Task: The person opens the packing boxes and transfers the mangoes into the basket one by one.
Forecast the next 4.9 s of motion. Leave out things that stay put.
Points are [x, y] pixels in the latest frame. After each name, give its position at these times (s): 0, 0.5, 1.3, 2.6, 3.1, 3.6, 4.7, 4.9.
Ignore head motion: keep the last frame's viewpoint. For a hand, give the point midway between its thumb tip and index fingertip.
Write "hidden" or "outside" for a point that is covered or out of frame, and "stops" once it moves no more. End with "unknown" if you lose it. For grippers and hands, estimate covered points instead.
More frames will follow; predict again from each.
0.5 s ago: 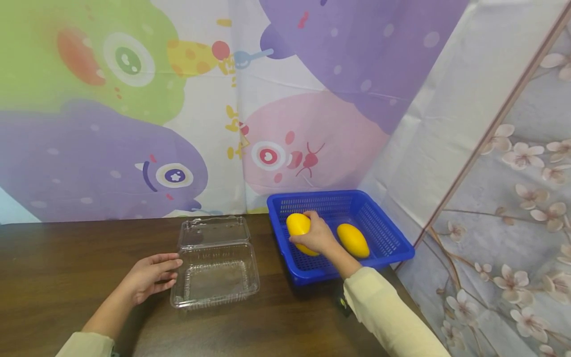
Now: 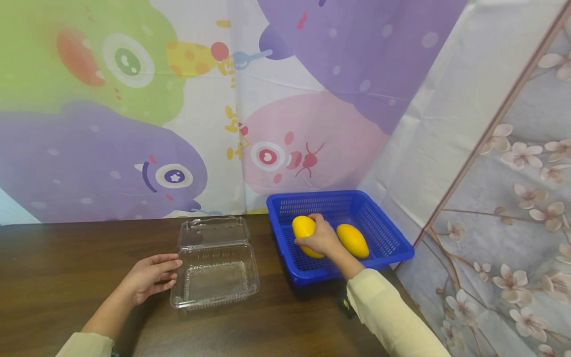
yellow mango: [308, 236] [311, 238] [318, 241] [328, 242] [329, 244] [329, 245] stops
right hand: [300, 225] [303, 229] [310, 231] [318, 232] [319, 234] [320, 236] stops

